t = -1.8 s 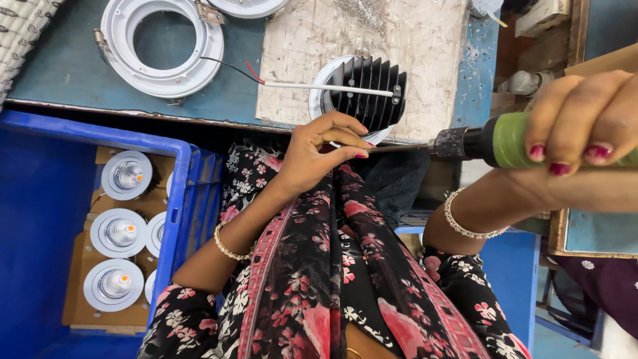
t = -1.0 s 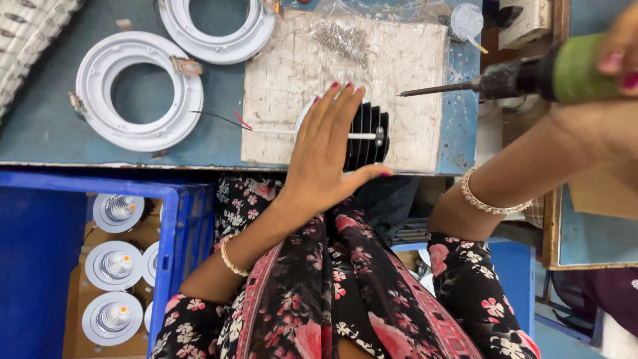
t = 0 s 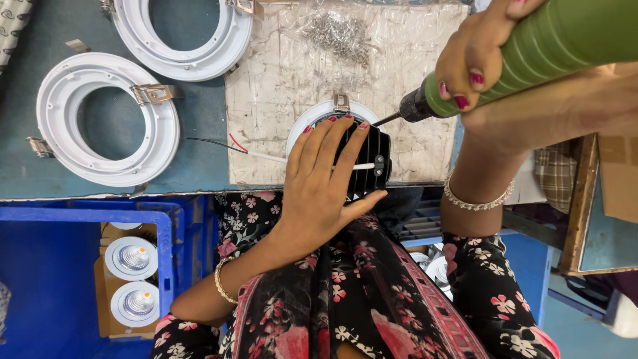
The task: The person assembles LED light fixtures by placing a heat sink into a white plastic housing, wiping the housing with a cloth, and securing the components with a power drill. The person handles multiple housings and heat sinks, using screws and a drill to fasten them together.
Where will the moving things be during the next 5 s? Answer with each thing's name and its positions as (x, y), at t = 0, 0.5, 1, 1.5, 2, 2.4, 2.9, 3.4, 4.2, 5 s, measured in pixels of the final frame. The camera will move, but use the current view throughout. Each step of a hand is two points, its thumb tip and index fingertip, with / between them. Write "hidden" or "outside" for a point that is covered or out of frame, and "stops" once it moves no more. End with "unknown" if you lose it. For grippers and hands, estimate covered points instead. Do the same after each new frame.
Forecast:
green electric screwdriver: (518, 56) (513, 62) (507, 64) (509, 71) (526, 73) (548, 66) (561, 65) (563, 67) (543, 73) (551, 58)
left hand: (382, 192)/(360, 124) (381, 192)/(358, 125) (379, 193)/(358, 127) (379, 193)/(359, 126) (382, 201)/(357, 125) (369, 128)/(373, 100) (381, 128)/(378, 107) (378, 121)/(376, 111) (377, 127)/(367, 119) (373, 134)/(361, 100)
right hand: outside/(519, 15) outside/(515, 36) outside/(514, 37) (633, 117)/(526, 42) (600, 78)/(553, 22) outside outside outside outside outside/(581, 45)

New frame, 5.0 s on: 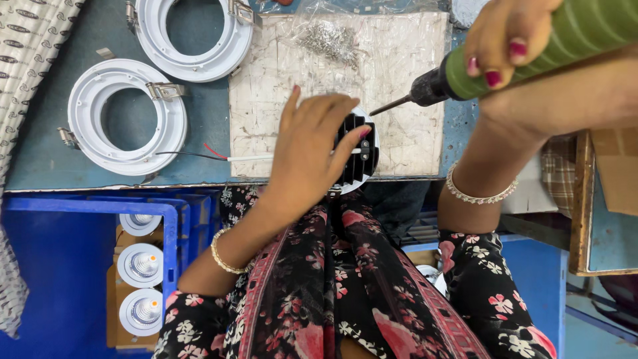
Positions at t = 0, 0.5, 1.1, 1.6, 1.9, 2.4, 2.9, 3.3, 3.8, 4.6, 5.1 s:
green electric screwdriver: (518, 53) (486, 43) (470, 43) (470, 51) (465, 49) (471, 45) (468, 43) (464, 46) (462, 47) (460, 48) (503, 13)
white light housing with black finned heat sink: (337, 149) (332, 148) (329, 145) (330, 145) (329, 147) (328, 152) (325, 151) (323, 149) (319, 150) (317, 153) (329, 165)
left hand: (364, 130)/(352, 100) (349, 132)/(351, 111) (348, 133)/(350, 112) (349, 135)/(353, 111) (350, 134)/(352, 111) (347, 133)/(351, 114) (348, 133)/(352, 114) (348, 132)/(351, 113) (347, 132)/(351, 113) (349, 130)/(353, 112) (348, 100)/(354, 94)
right hand: outside/(542, 39) outside/(479, 16) (613, 54)/(463, 25) (573, 98)/(443, 43) (609, 92)/(440, 37) (614, 77)/(450, 28) (597, 78)/(447, 27) (586, 93)/(446, 35) (592, 92)/(447, 34) (599, 92)/(436, 42) outside

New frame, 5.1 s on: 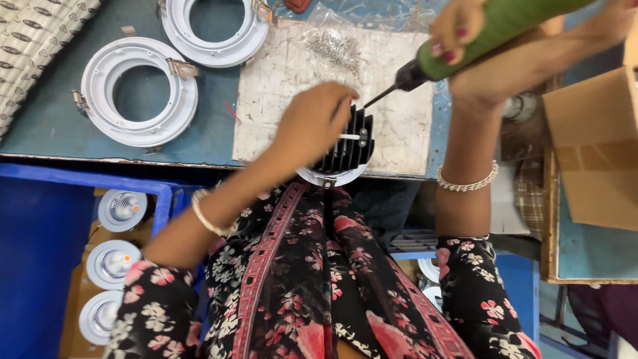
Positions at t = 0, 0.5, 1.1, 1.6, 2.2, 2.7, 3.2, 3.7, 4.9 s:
green electric screwdriver: (483, 30) (612, 14) (599, 21) (614, 17) (598, 48) (562, 44) (519, 29) (439, 27) (406, 40)
white light housing with black finned heat sink: (335, 140) (335, 140) (335, 140) (335, 140) (335, 140) (335, 140) (335, 140) (347, 145) (351, 146)
small metal screw: hidden hidden hidden (384, 30) (383, 97) (373, 103) (355, 91) (335, 112) hidden
left hand: (348, 101)/(353, 96) (352, 58)/(352, 52) (359, 48)/(352, 36) (383, 31)/(376, 21) (376, 98)/(373, 78) (367, 109)/(360, 84) (350, 122)/(329, 67) (361, 200)/(313, 128) (368, 190)/(323, 117)
right hand: (619, 40)/(492, 15) outside outside/(595, 3) outside/(603, 8) outside outside outside/(608, 6) (598, 19)/(453, 25) (513, 51)/(396, 50)

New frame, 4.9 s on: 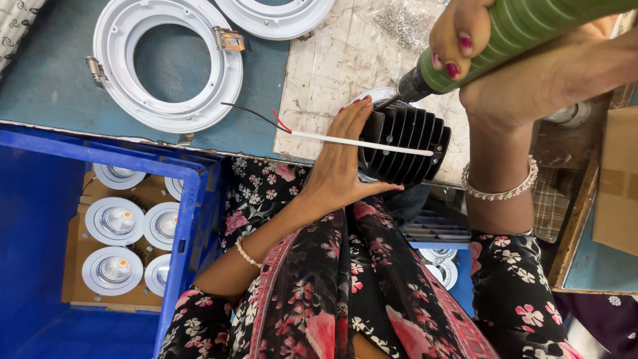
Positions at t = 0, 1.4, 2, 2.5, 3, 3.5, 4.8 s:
green electric screwdriver: (503, 33) (499, 49) (481, 44) (562, 202) (550, 190) (547, 196) (539, 202)
white light housing with black finned heat sink: (397, 143) (391, 141) (395, 137) (390, 145) (393, 142) (394, 142) (386, 150)
left hand: (399, 188)/(367, 102) (395, 184)/(364, 101) (396, 188)/(364, 92) (388, 185)/(383, 90) (387, 178)/(391, 95) (387, 177)/(389, 96) (410, 137)/(428, 114)
right hand: outside/(483, 42) (614, 119)/(465, 46) outside/(532, 39) outside (588, 183)/(561, 162) (554, 183)/(529, 178) (554, 191)/(515, 177)

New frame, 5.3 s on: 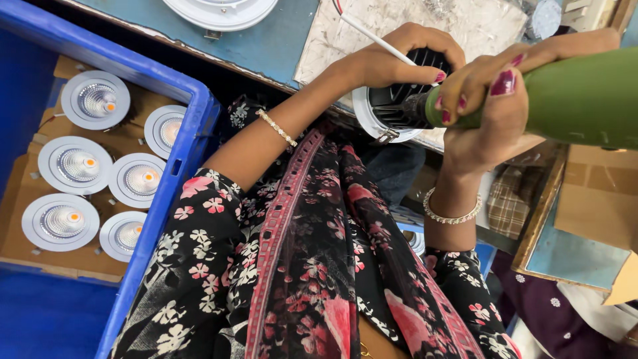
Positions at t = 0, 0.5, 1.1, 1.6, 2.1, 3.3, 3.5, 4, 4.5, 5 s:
green electric screwdriver: (528, 102) (507, 129) (515, 95) (540, 85) outside hidden hidden (602, 98) (606, 139) (635, 152)
white light housing with black finned heat sink: (404, 92) (402, 95) (401, 94) (408, 85) (423, 78) (424, 100) (412, 101) (412, 101) (416, 102) (429, 106)
left hand: (436, 83)/(454, 71) (435, 89)/(450, 82) (434, 85)/(449, 76) (436, 74)/(451, 29) (441, 121)/(402, 44) (472, 105)/(478, 77) (458, 107)/(467, 89) (467, 103)/(459, 85) (465, 97)/(456, 85) (480, 104)/(468, 92)
right hand: (515, 82)/(474, 103) (502, 101)/(479, 109) (519, 65)/(527, 57) (550, 54)/(536, 51) outside (384, 134)/(394, 111) (366, 124)/(340, 113) outside outside (613, 128)/(603, 128)

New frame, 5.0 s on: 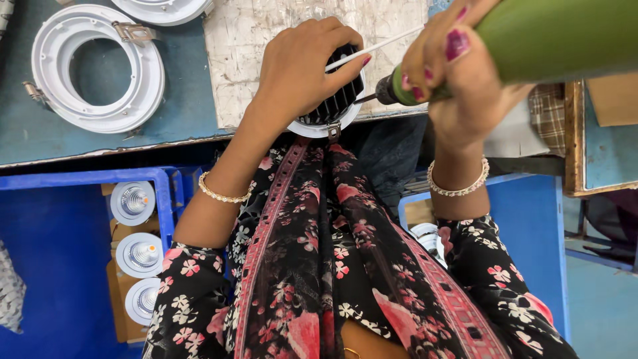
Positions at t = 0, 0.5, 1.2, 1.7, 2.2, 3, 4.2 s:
green electric screwdriver: (503, 48) (502, 48) (491, 42) (477, 114) (382, 89) (371, 76) (362, 45)
white light housing with black finned heat sink: (322, 88) (323, 86) (316, 83) (306, 74) (306, 71) (303, 68) (304, 64)
left hand: (367, 58)/(355, 49) (366, 56)/(357, 46) (360, 51)/(351, 45) (354, 36)/(347, 27) (356, 35)/(353, 11) (354, 32)/(348, 19) (350, 15)/outside
right hand: (460, 36)/(458, 38) (399, 54)/(417, 40) (382, 58)/(402, 40) (421, 103)/(430, 72) (287, 97)/(309, 78) (285, 73)/(310, 55) (270, 35)/(301, 20)

